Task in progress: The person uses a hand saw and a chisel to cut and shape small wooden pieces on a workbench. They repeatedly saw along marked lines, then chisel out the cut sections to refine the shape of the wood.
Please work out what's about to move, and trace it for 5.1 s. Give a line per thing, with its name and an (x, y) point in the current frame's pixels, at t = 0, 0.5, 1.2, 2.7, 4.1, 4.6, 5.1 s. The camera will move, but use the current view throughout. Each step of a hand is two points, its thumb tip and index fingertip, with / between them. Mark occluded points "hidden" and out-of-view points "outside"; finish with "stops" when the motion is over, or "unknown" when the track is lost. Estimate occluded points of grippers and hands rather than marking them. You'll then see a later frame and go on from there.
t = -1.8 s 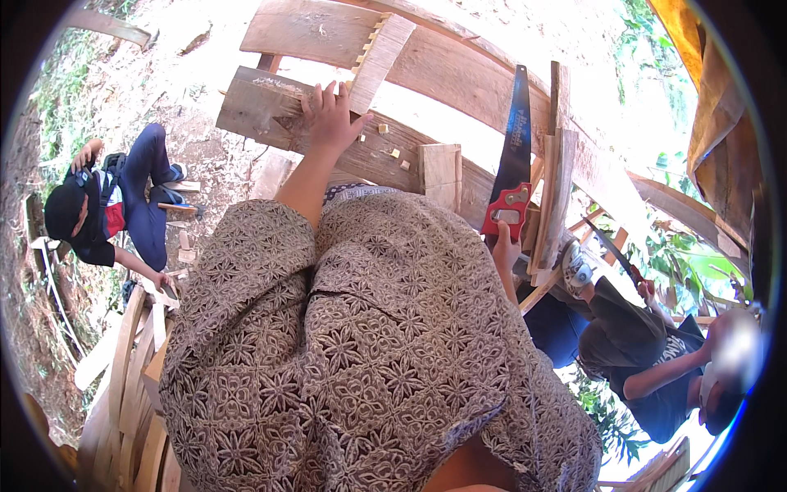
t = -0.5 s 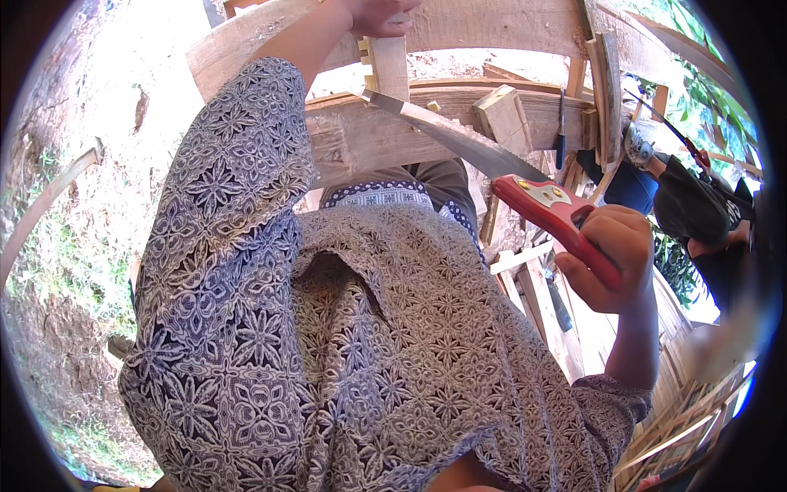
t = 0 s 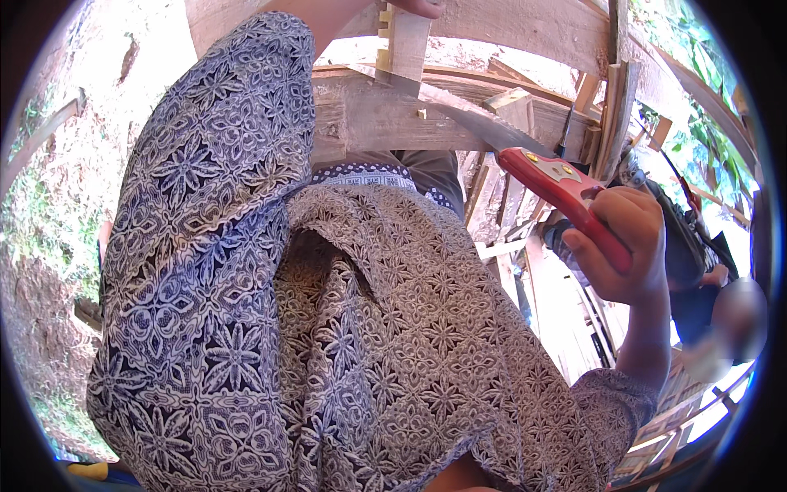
red-handled hand saw: (498, 138) (482, 108) (471, 117) (414, 99) (401, 93) (391, 87) (381, 87)
notched wooden piece: (406, 43) (404, 41) (411, 51) (430, 57) (433, 60) (431, 65) (425, 56)
left hand: (431, 8)/outside (433, 0)/outside outside outside (452, 9)/outside (447, 10)/(443, 2) (444, 6)/outside
right hand: (572, 235)/(601, 229) (563, 207)/(594, 199) (531, 200)/(554, 180) (445, 183)/(473, 169) (419, 151)/(441, 150) (414, 143)/(435, 142) (389, 116)/(407, 113)

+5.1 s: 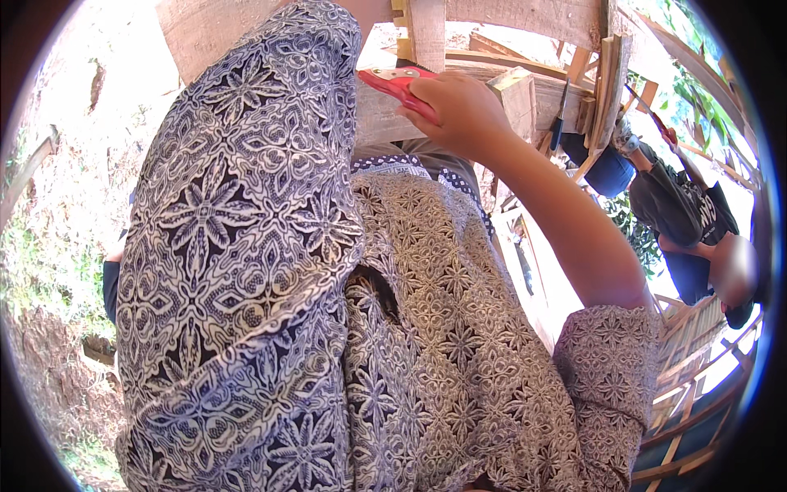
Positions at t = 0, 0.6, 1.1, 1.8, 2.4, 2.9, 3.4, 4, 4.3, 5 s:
red-handled hand saw: (391, 76) (382, 76) (389, 47) (386, 49) (382, 51) (396, 46) (434, 63) (390, 40) (378, 35) (382, 41)
notched wooden piece: (424, 30) (434, 19) (444, 8) (438, 5) (427, 5) stops
right hand: (403, 110)/(421, 104) (387, 89)/(396, 92) (374, 96)/(393, 84) (310, 54)/(311, 53) (310, 135)/(341, 102) (335, 165)/(372, 135) (383, 208)/(427, 152) (350, 51)/(347, 53) (375, 79)/(374, 81) (344, 75)/(355, 71)

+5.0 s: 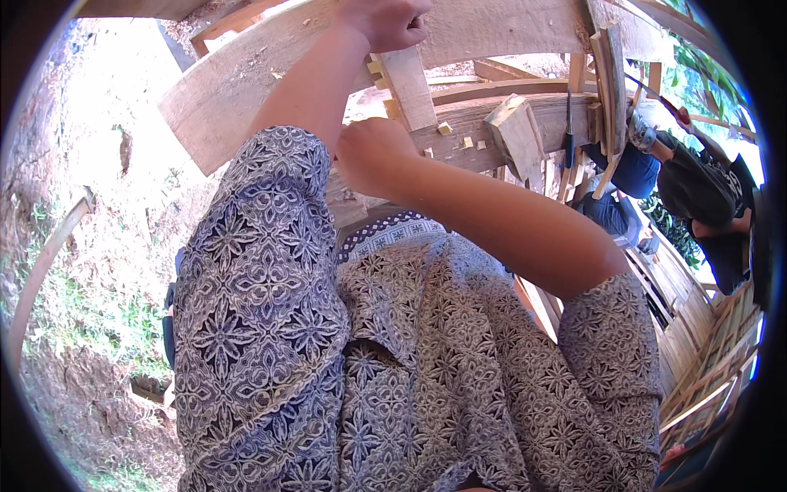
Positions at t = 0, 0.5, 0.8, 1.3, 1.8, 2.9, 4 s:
red-handled hand saw: (358, 142) (361, 155) (362, 163) (395, 166) (397, 160) (370, 107) (483, 275)
notched wooden piece: (403, 79) (400, 80) (400, 78) (401, 80) (402, 80) (403, 64) (352, 80)
left hand: (419, 24)/(413, 13) (415, 24)/(410, 12) (413, 23)/(408, 13) (418, 22)/(411, 13) (416, 24)/(409, 14) (417, 26)/(412, 13) (304, 110)/(271, 77)
right hand: (342, 164)/(352, 157) (328, 205)/(327, 204) (381, 257)/(372, 239) (435, 267)/(427, 250) (444, 269)/(440, 253) (392, 155)/(382, 145) (435, 155)/(424, 158)

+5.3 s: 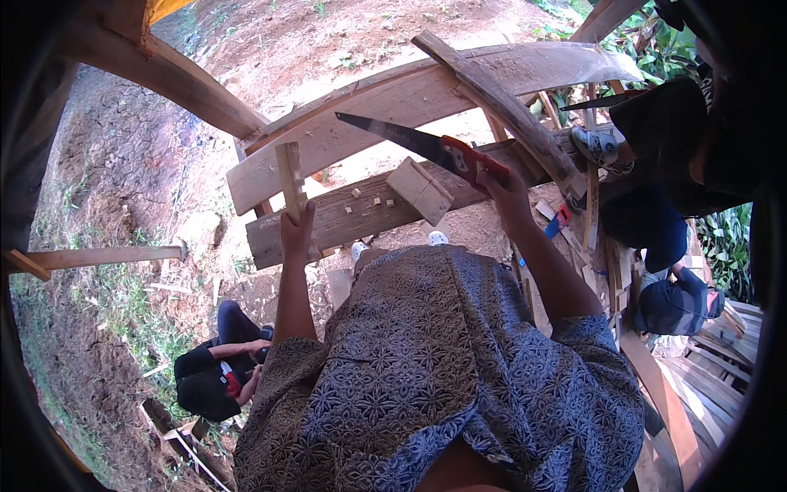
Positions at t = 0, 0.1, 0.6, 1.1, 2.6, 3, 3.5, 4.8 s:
notched wooden piece: (291, 182) (313, 211) (332, 240) (326, 225) (325, 246) (325, 246) (373, 231) (359, 244)
dark-handled chisel: (559, 180) (559, 180) (559, 180) (559, 180) (403, 224) (412, 211) (448, 208) (387, 184)
left hand: (314, 201)/(300, 214) (333, 226)/(319, 238) (352, 267)/(328, 269) (347, 249)/(317, 252) (408, 233)/(402, 210) (397, 219)/(393, 210) (391, 256)/(381, 214) (365, 240)/(349, 205)
right hand: (479, 167)/(475, 159) (494, 174)/(488, 165) (467, 188)/(465, 199) (520, 187)/(518, 200) (414, 206)/(411, 230) (392, 217)/(400, 222) (447, 216)/(448, 229) (371, 180)/(391, 182)

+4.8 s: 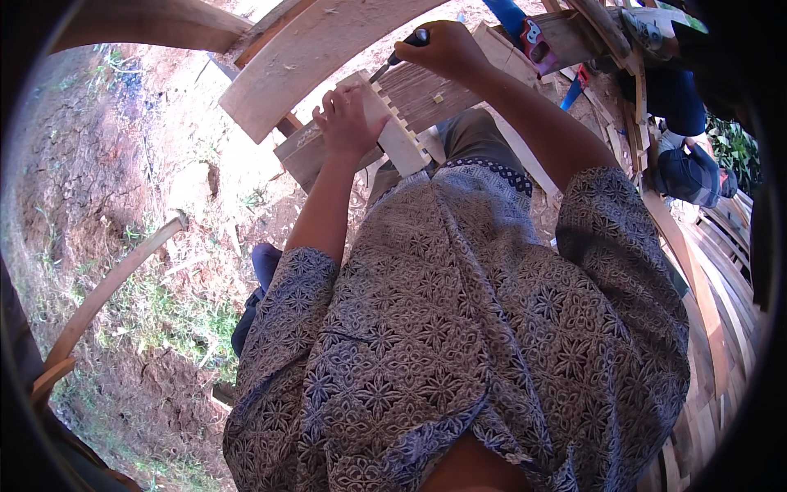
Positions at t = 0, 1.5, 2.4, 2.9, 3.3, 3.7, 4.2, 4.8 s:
dark-handled chisel: (396, 57) (341, 64) (353, 60) (346, 72) (343, 76) (324, 90) (310, 100) (290, 109)
thick wooden block: (502, 54) (502, 54) (463, 12) (370, 1) (372, 29) (428, 66) (417, 94) (418, 98)
left hand: (385, 121)/(357, 88) (363, 71)/(359, 69) (373, 71)/(366, 66) (367, 74)/(367, 56) (366, 71)/(362, 62) (349, 85)/(343, 86) (315, 80)/(320, 92) (267, 95)/(285, 101)
right hand: (397, 52)/(415, 52) (382, 56)/(408, 59) (452, 41)/outside (351, 42)/outside (368, 63)/(363, 10) (411, 84)/(428, 47) (409, 121)/(418, 87) (414, 132)/(421, 94)

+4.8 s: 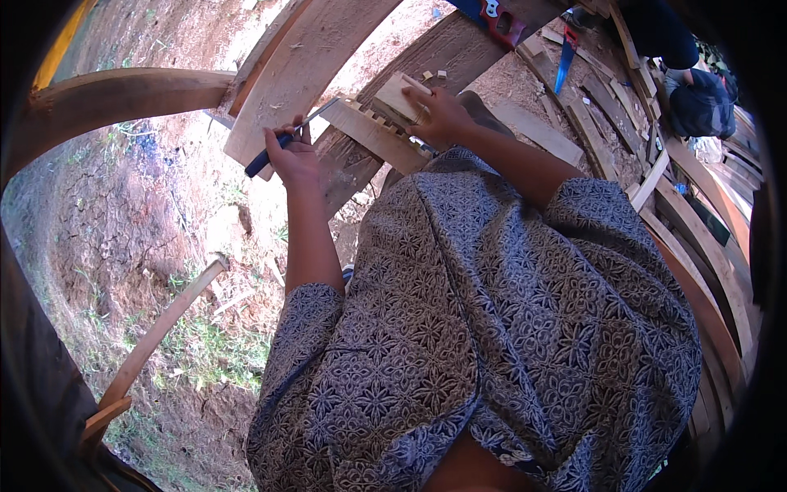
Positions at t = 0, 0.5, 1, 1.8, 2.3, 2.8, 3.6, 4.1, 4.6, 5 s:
notched wooden piece: (374, 135) (376, 135) (373, 133) (359, 152) (327, 161) (349, 179) (348, 176) (372, 154) (377, 155) (347, 148)
dark-handled chisel: (288, 139) (324, 108) (311, 127) (287, 169) (273, 189) (306, 163) (382, 142) (325, 144) (366, 94) (461, 60)
left hand: (264, 131)/(282, 133) (337, 104)/(325, 108) (329, 114)/(327, 108) (295, 154)/(295, 136) (265, 173)/(260, 153) (326, 155)/(308, 139) (321, 188)/(311, 181) (336, 172)/(330, 163) (343, 180)/(334, 169) (332, 189)/(327, 178)
right hand: (410, 133)/(407, 94) (410, 123)/(410, 87) (355, 105)/(350, 83) (329, 128)/(328, 124) (313, 119)/(301, 98) (296, 182)/(283, 163) (395, 70)/(394, 79) (331, 92)/(315, 93) (408, 34)/(369, 27) outside/(492, 15)

